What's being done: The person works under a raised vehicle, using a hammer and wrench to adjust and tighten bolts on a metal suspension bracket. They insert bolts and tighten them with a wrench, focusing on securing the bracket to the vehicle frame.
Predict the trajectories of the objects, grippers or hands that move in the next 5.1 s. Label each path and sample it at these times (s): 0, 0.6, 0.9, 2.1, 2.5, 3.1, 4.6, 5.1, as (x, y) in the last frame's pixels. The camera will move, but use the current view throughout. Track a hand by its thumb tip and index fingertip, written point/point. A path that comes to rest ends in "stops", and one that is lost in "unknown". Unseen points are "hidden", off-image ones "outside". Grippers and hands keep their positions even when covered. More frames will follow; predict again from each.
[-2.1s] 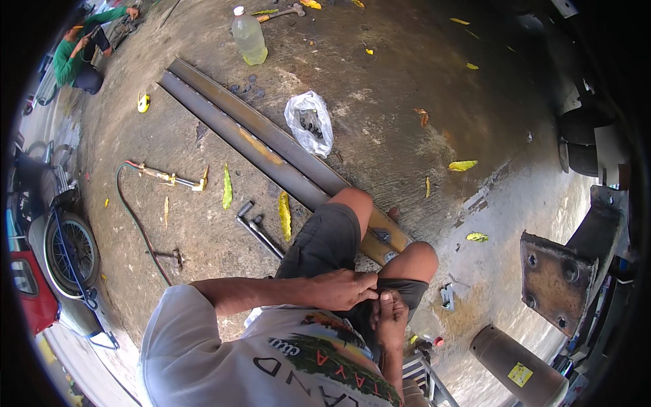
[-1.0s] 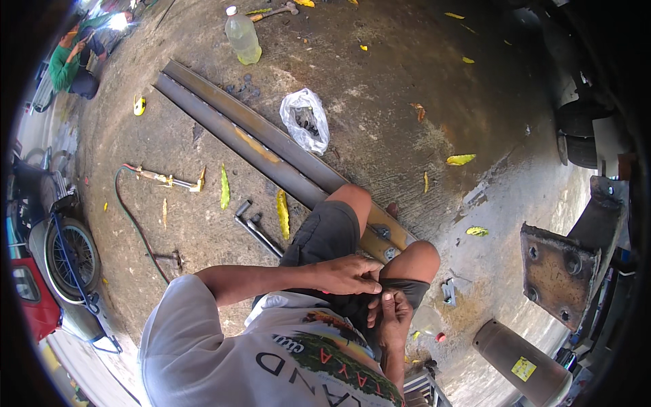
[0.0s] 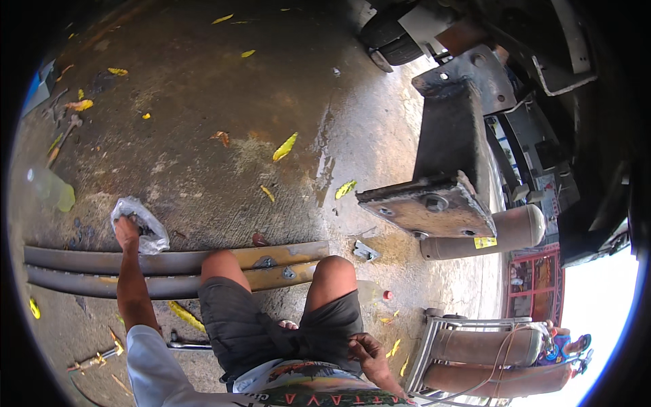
black bolt with washer: hidden hidden hidden (167, 299) (255, 312) (277, 313) (246, 258) (426, 71)
small steel nut: hidden hidden hidden (302, 307) (265, 317) hidden (306, 304) hidden
left hand: (132, 218)/(126, 219) (126, 218)/(123, 222) (125, 223)/(119, 222) (168, 295)/(169, 312) (262, 308)/(243, 310) (272, 309)/(266, 311) (258, 260)/(246, 252) (422, 72)/(417, 62)
right hand: (352, 343)/(350, 340) (343, 345)/(341, 343) (339, 335)/(337, 334) (303, 310)/(294, 307) (265, 321)/(260, 324) (283, 318)/(280, 325) (305, 303)/(299, 302) (335, 316)/(332, 319)

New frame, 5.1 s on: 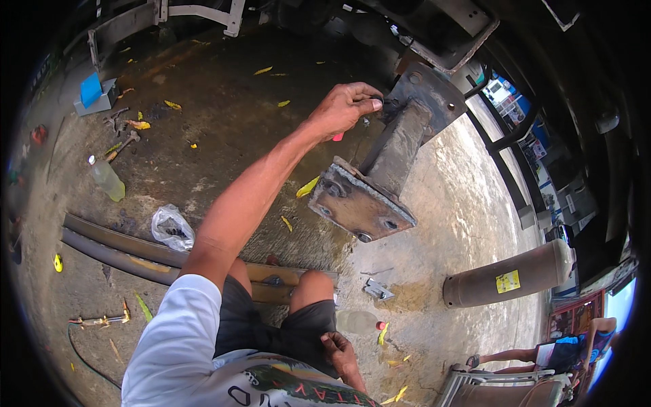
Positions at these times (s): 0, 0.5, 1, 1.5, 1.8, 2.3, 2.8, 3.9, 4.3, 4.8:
black bolt with washer: (388, 103) (391, 104) (398, 103) (391, 103) (392, 104) (389, 107) (389, 109) (317, 150) (338, 150) (337, 148)
left hand: (380, 104)/(381, 98) (396, 109)/(395, 102) (398, 107)/(394, 101) (390, 109)/(388, 102) (391, 112)/(389, 104) (388, 118)/(387, 109) (388, 117)/(388, 106) (309, 151)/(318, 146) (320, 145)/(332, 147) (324, 148)/(335, 147)
right hand: (323, 336)/(321, 340) (323, 339)/(321, 343) (331, 309)/(334, 304) (393, 205)/(353, 187) (398, 205)/(364, 189) (396, 207)/(359, 195) (417, 217)/(363, 204) (413, 220)/(366, 204) (400, 218)/(370, 207) (396, 209)/(364, 194)

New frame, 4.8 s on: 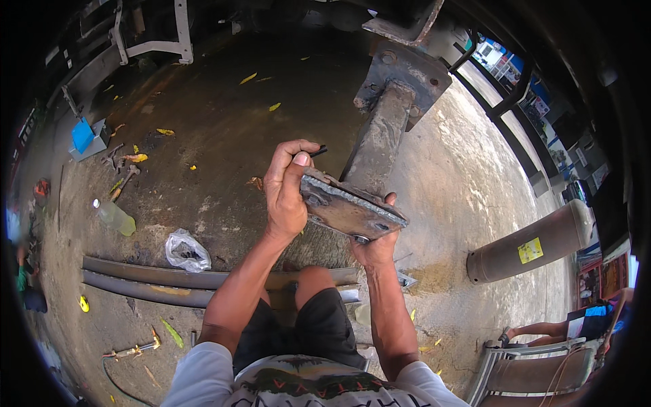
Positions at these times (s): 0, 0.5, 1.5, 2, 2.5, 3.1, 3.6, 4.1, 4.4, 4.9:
black bolt with washer: (316, 152) (377, 108) (417, 77) (415, 74) (409, 70) (410, 73) (410, 72) (410, 72) (408, 74) (403, 70)
small steel nut: hidden hidden hidden hidden (424, 71) (416, 60) hidden hidden hidden hidden
left hand: (301, 155)/(314, 151) (382, 126)/(376, 104) (425, 89)/(412, 69) (416, 82)/(427, 48) (408, 81)/(418, 53) (409, 82)/(420, 58) unknown
right hand: (396, 201)/(360, 189) (411, 220)/(383, 225) (369, 246)/(357, 252) (369, 217)/(363, 215) (430, 68)/(421, 68) (421, 58)/(406, 52) (420, 50)/(399, 54) (424, 55)/(402, 56) (435, 54)/(411, 59) (433, 55)/(404, 59)

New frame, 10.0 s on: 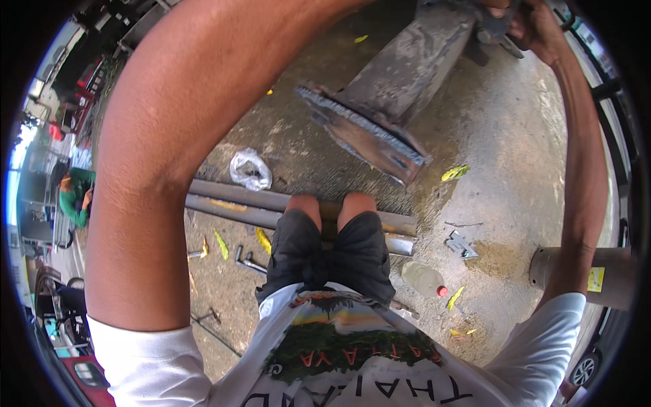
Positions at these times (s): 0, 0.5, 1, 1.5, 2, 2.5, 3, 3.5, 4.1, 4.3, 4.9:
chrome ratchet wrench with socket: (256, 266) (256, 266) (256, 266) (261, 275) (246, 278) (220, 258) (345, 276) (403, 262) (433, 270) (432, 269) (427, 315)
black breaker bar with socket: (247, 265) (247, 265) (247, 265) (251, 270) (243, 271) (226, 269) (401, 261) (435, 279) (446, 280) (452, 275) (526, 233)
right hand: outside (537, 11)/(511, 8) (470, 225)/(466, 224) (432, 254)/(430, 255) (390, 251)/(388, 251) (295, 226)/(286, 230) (442, 218)/(413, 213) (423, 229)/(410, 238) (410, 231)/(407, 242) (414, 233)/(413, 244) (499, 210)/(517, 211)

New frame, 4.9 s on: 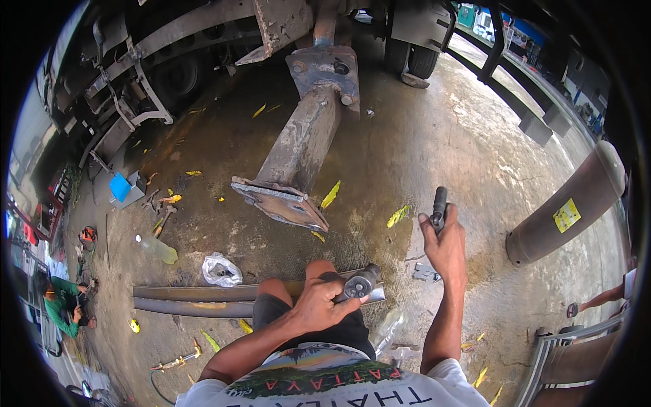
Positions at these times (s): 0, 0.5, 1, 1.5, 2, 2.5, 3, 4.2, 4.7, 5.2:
chrome ratchet wrench with socket: (351, 290) (240, 166) (290, 130) (278, 130) (283, 133) (291, 137) (295, 143) (295, 141) (341, 44) (360, 140)
black breaker bar with socket: (438, 216) (453, 94) (390, 87) (364, 75) (369, 79) (377, 50) (388, 45) (353, 38) hidden hidden
left hand: (361, 300)/(350, 295) (271, 186)/(240, 117) (289, 145)/(289, 100) (274, 143)/(274, 103) (279, 148)/(277, 111) (285, 153)/(288, 112) (295, 151)/(298, 115) (300, 151)/(297, 114) (367, 79)/(322, 42) (388, 52)/(369, 28)
right hand: (421, 217)/(441, 210) (469, 47)/(456, 45) (370, 35)/(362, 44) (328, 35)/(323, 47) (340, 57)/(326, 57) (338, 54)/(330, 57) (344, 55)/(339, 62) (363, 27)/(357, 29) (399, 96)/(379, 80) (354, 143)/(364, 144)

